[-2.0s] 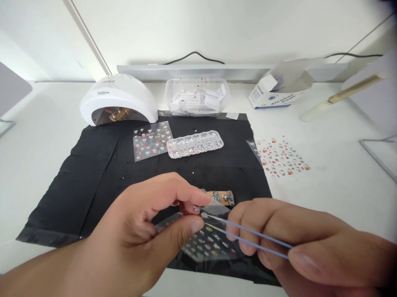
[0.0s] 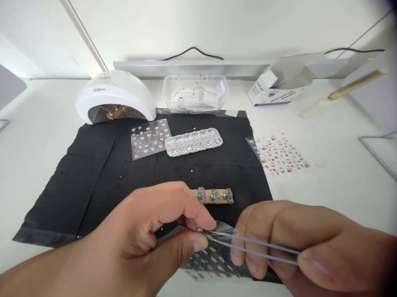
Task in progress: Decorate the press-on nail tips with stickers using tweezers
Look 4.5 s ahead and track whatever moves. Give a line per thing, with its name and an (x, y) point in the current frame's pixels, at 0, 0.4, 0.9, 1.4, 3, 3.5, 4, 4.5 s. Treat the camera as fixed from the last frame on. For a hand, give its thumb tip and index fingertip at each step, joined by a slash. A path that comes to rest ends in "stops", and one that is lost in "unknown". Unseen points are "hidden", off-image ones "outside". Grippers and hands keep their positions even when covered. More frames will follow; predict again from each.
blue tweezers: (257, 247) (258, 251) (258, 252) (258, 253) hidden (263, 247) (260, 247) (254, 234)
clear sheet of colorful nail stickers: (212, 256) (209, 268) (207, 271) (207, 271) (223, 236) (231, 238) (226, 229) (223, 223)
left hand: (199, 232)/(210, 239) (203, 237)/(207, 241) (204, 237)/(209, 241) (205, 237)/(210, 239) (204, 240)/(224, 207) (200, 238)/(230, 222) (197, 227)/(219, 218) (196, 220)/(208, 212)
right hand: (311, 274)/(297, 287) (326, 279)/(315, 295) (309, 271)/(292, 293) (308, 273)/(289, 296) unknown

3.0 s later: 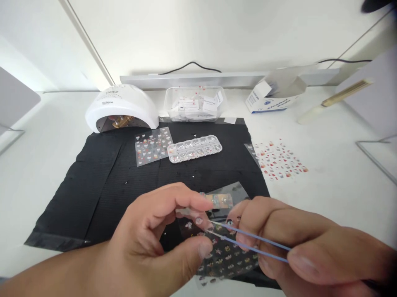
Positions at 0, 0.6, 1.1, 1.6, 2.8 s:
blue tweezers: hidden (256, 245) (254, 245) (249, 234) (246, 239)
clear sheet of colorful nail stickers: (221, 236) (227, 237) (224, 230) (222, 224) (219, 227)
left hand: (205, 241)/(221, 210) (201, 239)/(226, 222) (198, 229)/(218, 220) (197, 222)/(208, 215) (195, 231)/(208, 224)

